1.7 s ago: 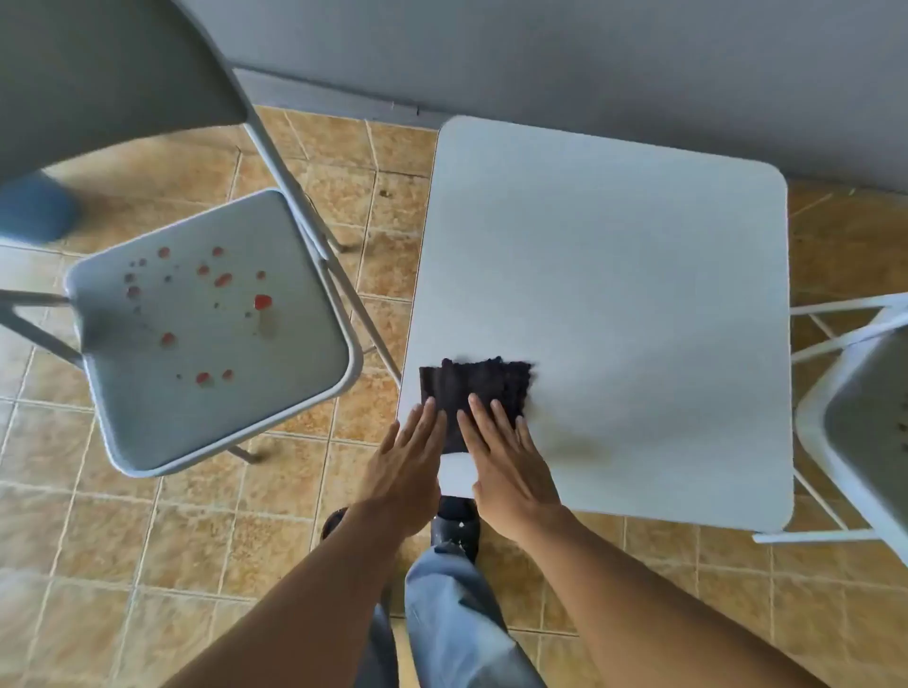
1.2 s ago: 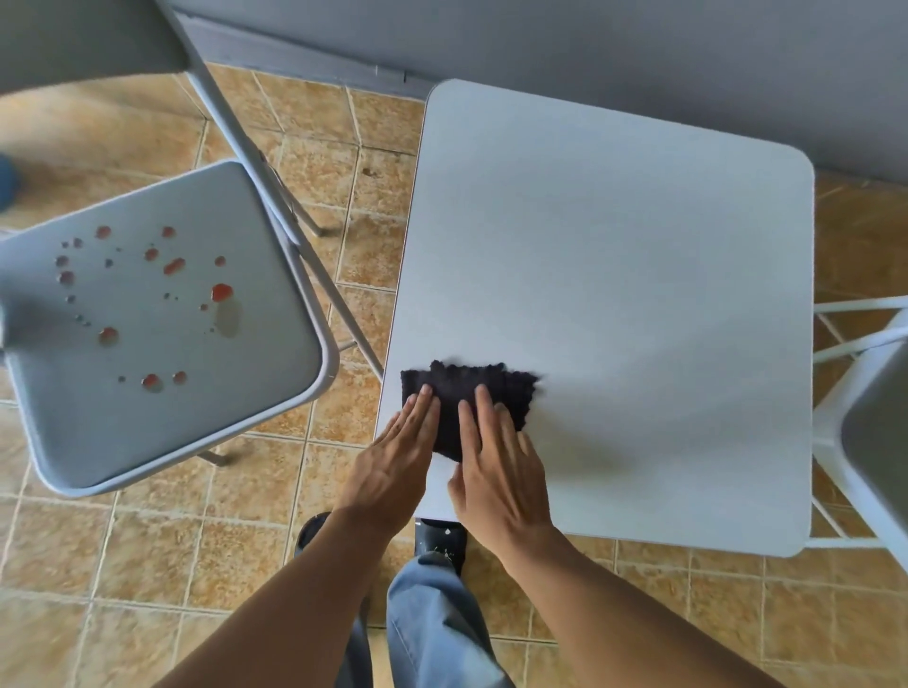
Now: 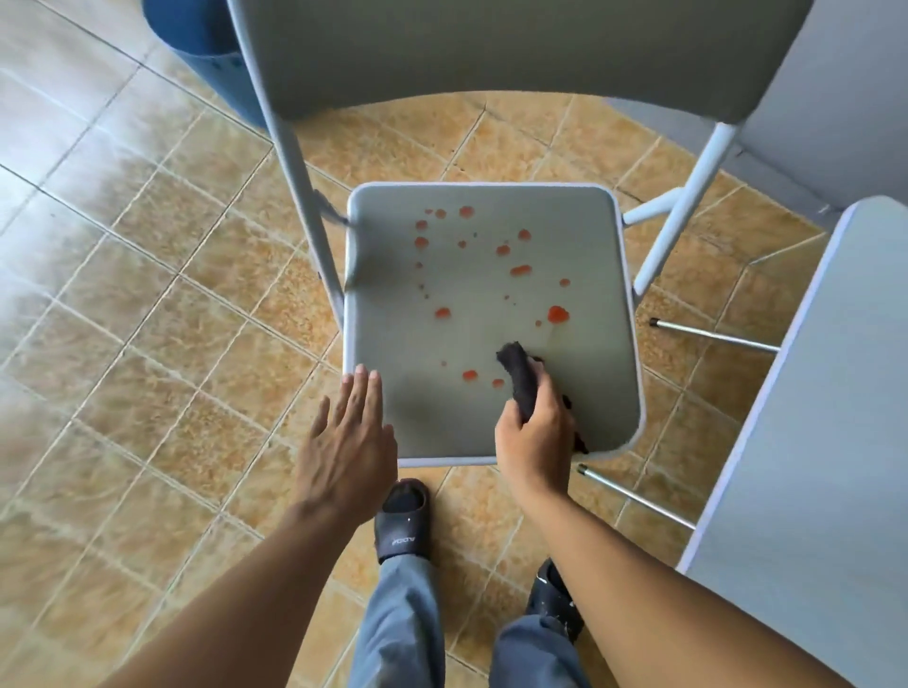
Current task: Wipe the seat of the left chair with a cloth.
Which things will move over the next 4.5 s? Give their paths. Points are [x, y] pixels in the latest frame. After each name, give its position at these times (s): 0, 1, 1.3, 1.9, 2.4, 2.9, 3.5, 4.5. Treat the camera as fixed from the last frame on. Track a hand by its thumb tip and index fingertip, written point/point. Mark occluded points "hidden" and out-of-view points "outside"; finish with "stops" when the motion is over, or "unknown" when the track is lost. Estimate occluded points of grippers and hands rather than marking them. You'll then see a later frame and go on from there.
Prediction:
black cloth: [528, 386] [438, 405] [434, 281] [406, 325] [425, 405] [410, 295] [454, 258] [434, 297]
left hand: [388, 421]/[372, 368] [351, 369]/[343, 320] [350, 366]/[343, 314] [341, 362]/[341, 314] [338, 361]/[337, 313] [340, 367]/[339, 310] [361, 317]/[356, 271] [393, 358]/[360, 268]
right hand: [516, 402]/[532, 359] [444, 422]/[415, 405] [452, 297]/[429, 272] [404, 328]/[388, 321] [419, 424]/[391, 419] [409, 297]/[390, 293] [471, 268]/[441, 252] [429, 309]/[403, 294]

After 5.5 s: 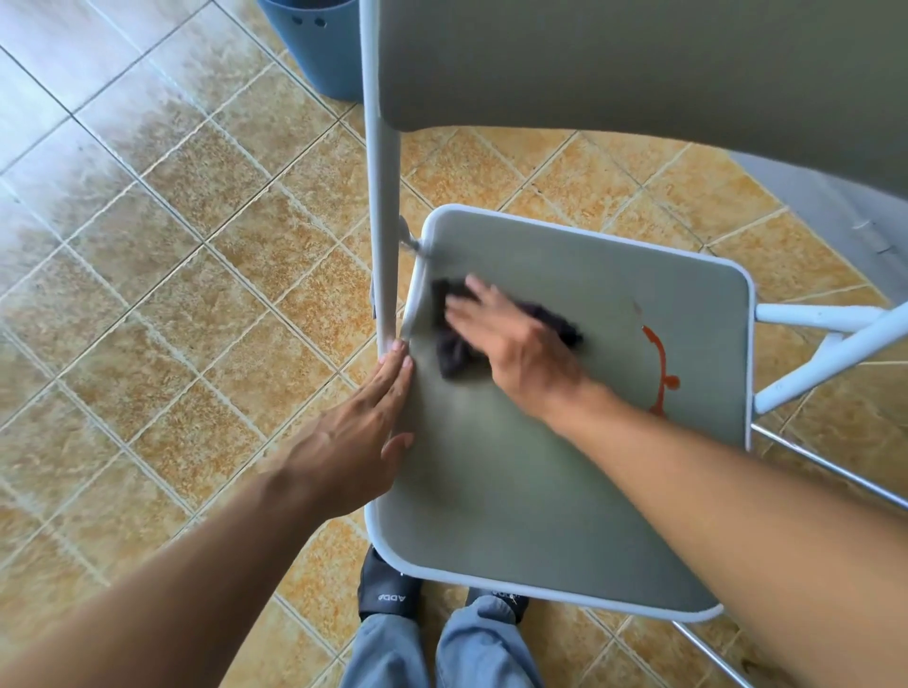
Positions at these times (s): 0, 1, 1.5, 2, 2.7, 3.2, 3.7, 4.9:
black cloth: [491, 326] [659, 297] [666, 467] [598, 385] [677, 426] [710, 306] [638, 564] [514, 514]
left hand: [416, 428]/[410, 345] [508, 393]/[503, 324] [508, 393]/[507, 321] [506, 393]/[506, 321] [502, 392]/[505, 321] [498, 394]/[505, 322] [421, 456]/[421, 386] [343, 500]/[390, 429]
right hand: [491, 325]/[457, 309] [682, 316]/[641, 278] [678, 468]/[639, 437] [598, 393]/[566, 360] [686, 452]/[662, 400] [733, 332]/[709, 279] [620, 611]/[609, 528] [531, 516]/[490, 482]

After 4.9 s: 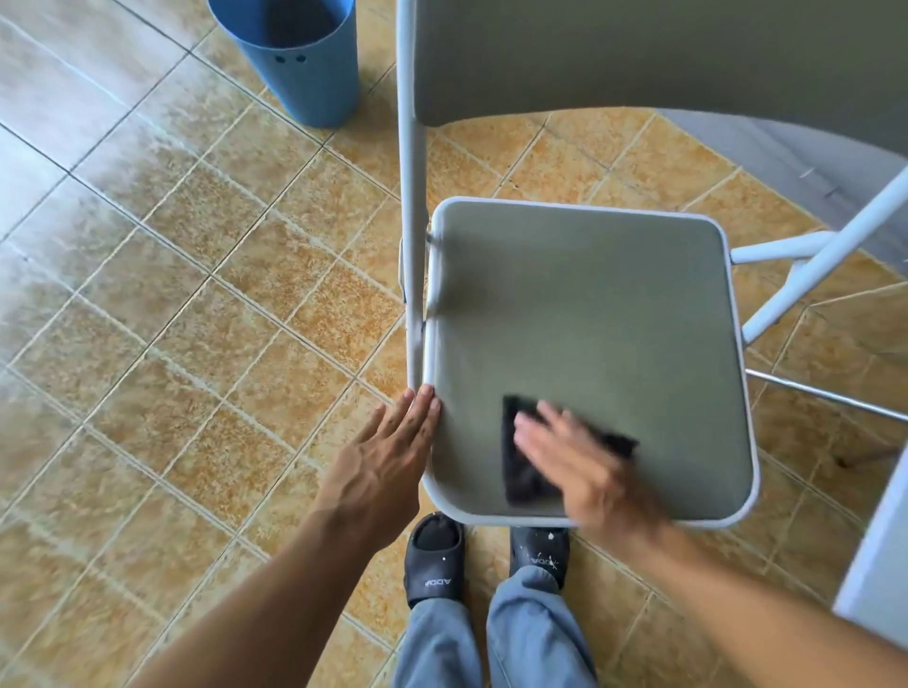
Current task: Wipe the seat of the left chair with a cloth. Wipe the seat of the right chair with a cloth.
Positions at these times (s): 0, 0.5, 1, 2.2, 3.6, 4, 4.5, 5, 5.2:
black cloth: [553, 450] [515, 383] [552, 520] outside outside outside outside outside outside
left hand: [402, 459]/[436, 387] [387, 455]/[427, 384] [464, 504]/[486, 419] outside outside outside outside outside outside
right hand: [569, 447]/[526, 428] [511, 401]/[473, 370] [590, 551]/[525, 482] outside outside outside outside outside outside

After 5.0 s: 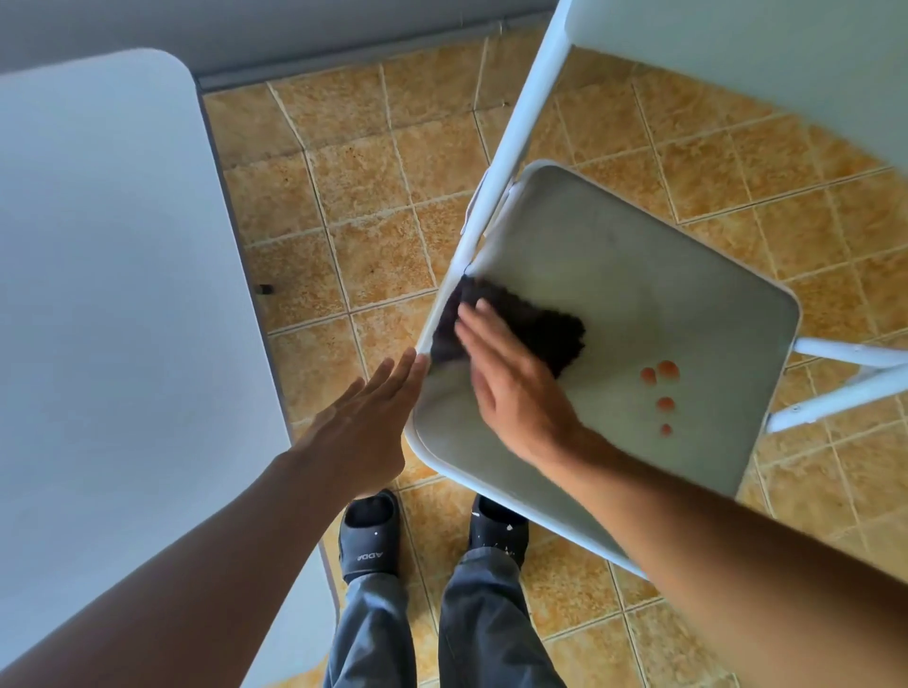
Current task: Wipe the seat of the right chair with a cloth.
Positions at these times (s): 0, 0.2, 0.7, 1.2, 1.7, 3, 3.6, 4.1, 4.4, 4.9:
black cloth: [511, 329] [499, 435] [490, 350] [514, 318] [536, 447] [573, 188] [623, 266] [572, 463] [638, 365] [615, 460]
left hand: [382, 425]/[421, 343] [375, 426]/[420, 342] [370, 424]/[418, 348] [392, 408]/[434, 330] [433, 353]/[477, 281] [455, 345]/[480, 281] [469, 355]/[498, 294] [472, 353]/[504, 294] [472, 357]/[497, 297] [528, 411]/[559, 362]
right hand: [480, 364]/[471, 325] [473, 491]/[452, 450] [475, 386]/[452, 354] [540, 328]/[509, 315] [544, 479]/[498, 453] [576, 215]/[558, 178] [645, 284]/[616, 267] [573, 501]/[536, 469] [658, 381]/[631, 363] [619, 501]/[587, 462]

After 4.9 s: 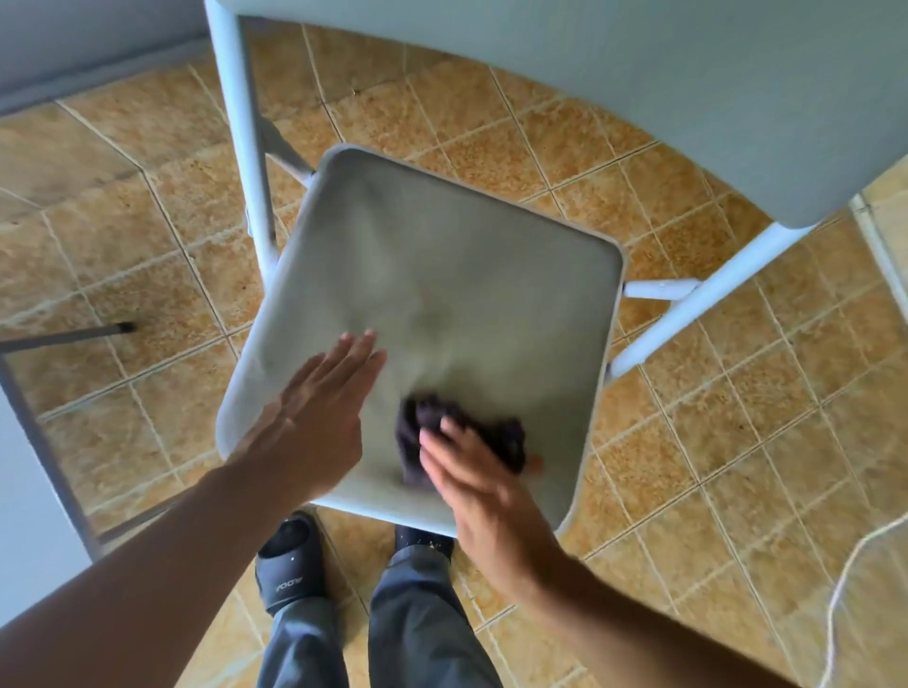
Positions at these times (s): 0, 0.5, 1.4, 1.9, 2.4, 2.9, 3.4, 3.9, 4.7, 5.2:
black cloth: [454, 440] [537, 320] [538, 355] [483, 490] [590, 231] [555, 295] [471, 409] [445, 226] [359, 291] [114, 480]
left hand: [339, 411]/[377, 352] [341, 435]/[390, 368] [398, 421]/[434, 356] [407, 409]/[437, 354] [408, 400]/[429, 341] [405, 399]/[431, 341] [346, 415]/[355, 350] [235, 439]/[237, 363] [176, 472]/[176, 378] outside/[5, 476]
right hand: [461, 480]/[426, 448] [561, 338]/[548, 300] [562, 368]/[536, 350] [468, 534]/[456, 490] [595, 258]/[607, 206] [570, 333]/[558, 287] [458, 436]/[439, 390] [432, 255]/[432, 205] [334, 323]/[330, 271] [51, 504]/[18, 456]

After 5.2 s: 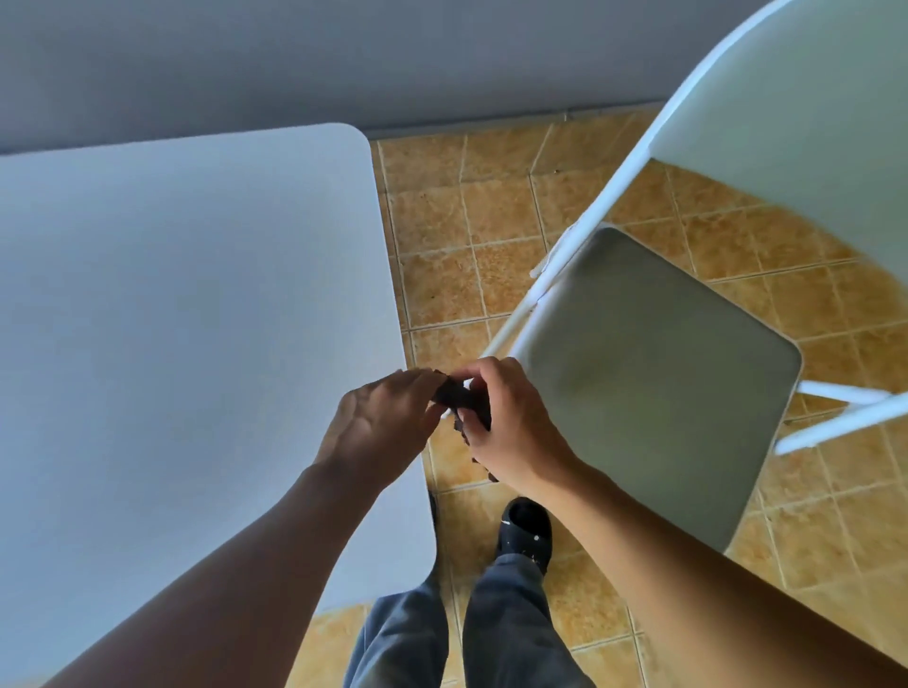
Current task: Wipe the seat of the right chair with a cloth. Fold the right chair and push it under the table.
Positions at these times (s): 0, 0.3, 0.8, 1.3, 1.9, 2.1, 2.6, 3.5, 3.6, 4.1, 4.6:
black cloth: [467, 406] [368, 413] [327, 435] stops
white folding chair with pale green backrest: [681, 340] [681, 340] [681, 340] [681, 340] [681, 340] [681, 340] [681, 340] [681, 340] [681, 340] [696, 335] [658, 342]
left hand: [443, 401]/[446, 381] [331, 410]/[315, 399] [281, 542]/[279, 486] [364, 454]/[358, 365] outside outside outside outside outside outside outside
right hand: [463, 406]/[456, 372] [402, 415]/[382, 397] [368, 536]/[354, 471] [445, 475]/[407, 391] outside outside outside outside outside outside outside

